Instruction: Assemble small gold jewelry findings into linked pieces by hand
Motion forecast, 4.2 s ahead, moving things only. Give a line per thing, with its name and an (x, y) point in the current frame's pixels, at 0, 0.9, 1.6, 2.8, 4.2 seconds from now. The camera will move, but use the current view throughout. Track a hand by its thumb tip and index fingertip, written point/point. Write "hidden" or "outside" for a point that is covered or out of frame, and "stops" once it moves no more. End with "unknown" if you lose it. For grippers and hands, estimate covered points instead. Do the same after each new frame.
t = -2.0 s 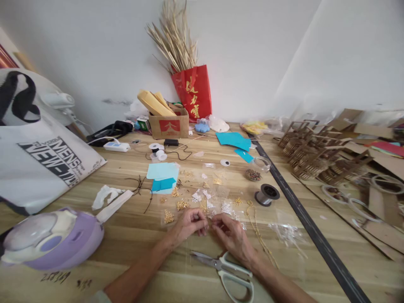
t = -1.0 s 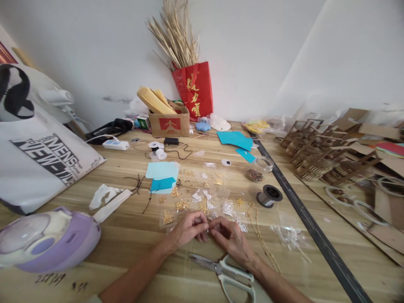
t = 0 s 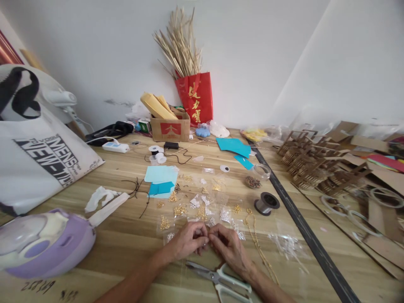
left hand: (213, 240)/(206, 241) (207, 240)/(207, 242) (211, 237)/(208, 241) (199, 216)/(198, 217) (189, 230)/(193, 222)

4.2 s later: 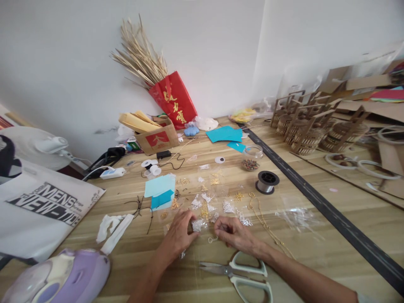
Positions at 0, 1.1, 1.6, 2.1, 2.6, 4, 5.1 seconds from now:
tiny silver jewelry finding: hidden (196, 222) (197, 220) (194, 219) (195, 218) (200, 225) (204, 231)
left hand: (194, 233)/(196, 224) (198, 225)/(198, 220) (198, 224)/(198, 221) (197, 222)/(199, 214) (197, 221)/(198, 213) (198, 227)/(199, 231) (203, 231)/(203, 236)

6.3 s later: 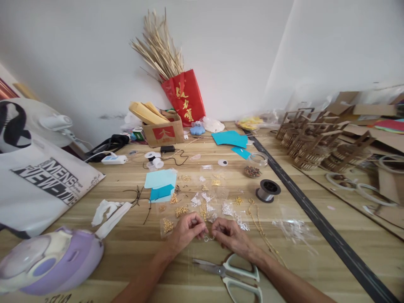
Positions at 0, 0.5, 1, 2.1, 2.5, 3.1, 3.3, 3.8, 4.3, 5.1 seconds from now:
left hand: (208, 225)/(204, 230) (212, 230)/(209, 234) (211, 230)/(207, 229) (207, 233)/(211, 236) (206, 236)/(212, 238) (204, 235)/(211, 236) (204, 234)/(211, 236) (205, 236)/(209, 236) stops

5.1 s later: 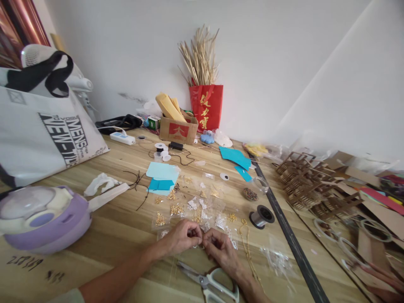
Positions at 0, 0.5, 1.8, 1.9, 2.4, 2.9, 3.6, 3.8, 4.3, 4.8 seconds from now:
left hand: (199, 243)/(201, 245) (202, 236)/(199, 238) (202, 237)/(199, 240) (202, 238)/(199, 241) (201, 240)/(199, 243) (202, 238)/(199, 240) (204, 235)/(200, 238) (204, 235)/(199, 238) (204, 238)/(198, 240) (203, 241)/(199, 242)

